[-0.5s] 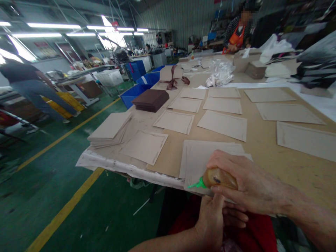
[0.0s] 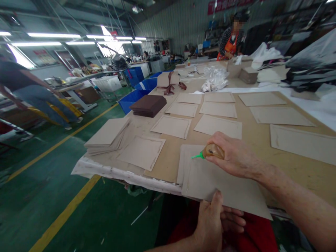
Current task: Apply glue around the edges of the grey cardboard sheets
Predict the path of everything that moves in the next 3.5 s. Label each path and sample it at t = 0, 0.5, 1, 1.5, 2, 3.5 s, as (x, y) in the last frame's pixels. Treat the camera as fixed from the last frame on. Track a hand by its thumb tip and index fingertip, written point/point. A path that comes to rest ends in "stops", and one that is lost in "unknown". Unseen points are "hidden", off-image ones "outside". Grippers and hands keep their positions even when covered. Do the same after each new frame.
glue bottle with green nozzle: (212, 151) (211, 143) (216, 141) (263, 143) (259, 143) outside
grey cardboard sheet: (223, 181) (226, 179) (226, 179) (227, 179) (231, 179) (235, 180)
left hand: (219, 188)/(237, 212) (220, 187)/(234, 205) (220, 187)/(234, 207) (221, 186)/(234, 206) (221, 187)/(232, 205) (223, 190)/(230, 203)
right hand: (207, 155)/(207, 146) (208, 149)/(209, 141) (213, 149)/(215, 140) (254, 151)/(259, 143) (250, 152)/(253, 143) (333, 228)/(318, 204)

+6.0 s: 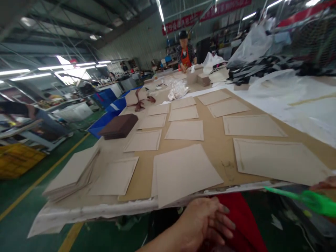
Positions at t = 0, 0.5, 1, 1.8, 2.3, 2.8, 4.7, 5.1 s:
glue bottle with green nozzle: hidden (254, 178) (261, 170) (202, 178) (174, 188) (174, 174) (197, 141) (183, 143)
grey cardboard sheet: (186, 172) (182, 174) (179, 184) (179, 175) (176, 175) (175, 179) (180, 177) (180, 177)
left hand: (219, 201)/(230, 214) (185, 190)/(197, 199) (182, 203)/(194, 215) (182, 192)/(198, 205) (183, 190)/(197, 208) (179, 188)/(198, 210) (183, 188)/(201, 210) (182, 188)/(199, 209)

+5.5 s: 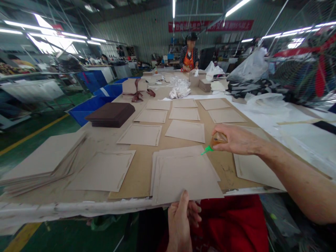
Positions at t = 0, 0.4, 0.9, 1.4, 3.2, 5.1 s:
glue bottle with green nozzle: (217, 141) (229, 155) (228, 153) (261, 191) hidden hidden
grey cardboard sheet: (187, 178) (186, 178) (186, 179) (185, 178) (215, 135) (258, 121)
left hand: (187, 189)/(200, 211) (188, 191)/(198, 211) (189, 190)/(198, 211) (190, 190)/(198, 209) (246, 140)/(237, 153) (190, 208)/(188, 224)
right hand: (213, 148)/(214, 139) (225, 163)/(224, 153) (224, 161)/(222, 151) (252, 200)/(242, 183) unknown

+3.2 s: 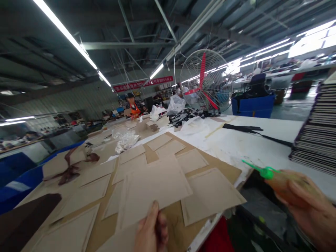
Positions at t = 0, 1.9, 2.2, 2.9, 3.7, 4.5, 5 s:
glue bottle with green nozzle: hidden hidden (160, 247) outside outside (102, 248) (102, 234)
grey cardboard sheet: (152, 189) (191, 146) stops
left hand: (166, 190)/(168, 206) outside outside outside outside outside outside

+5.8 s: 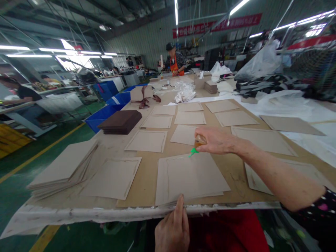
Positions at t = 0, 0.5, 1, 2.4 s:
glue bottle with green nozzle: (200, 141) (205, 142) (231, 149) hidden
right hand: (197, 149)/(199, 142) (203, 148)/(204, 141) (225, 156)/(224, 147) unknown

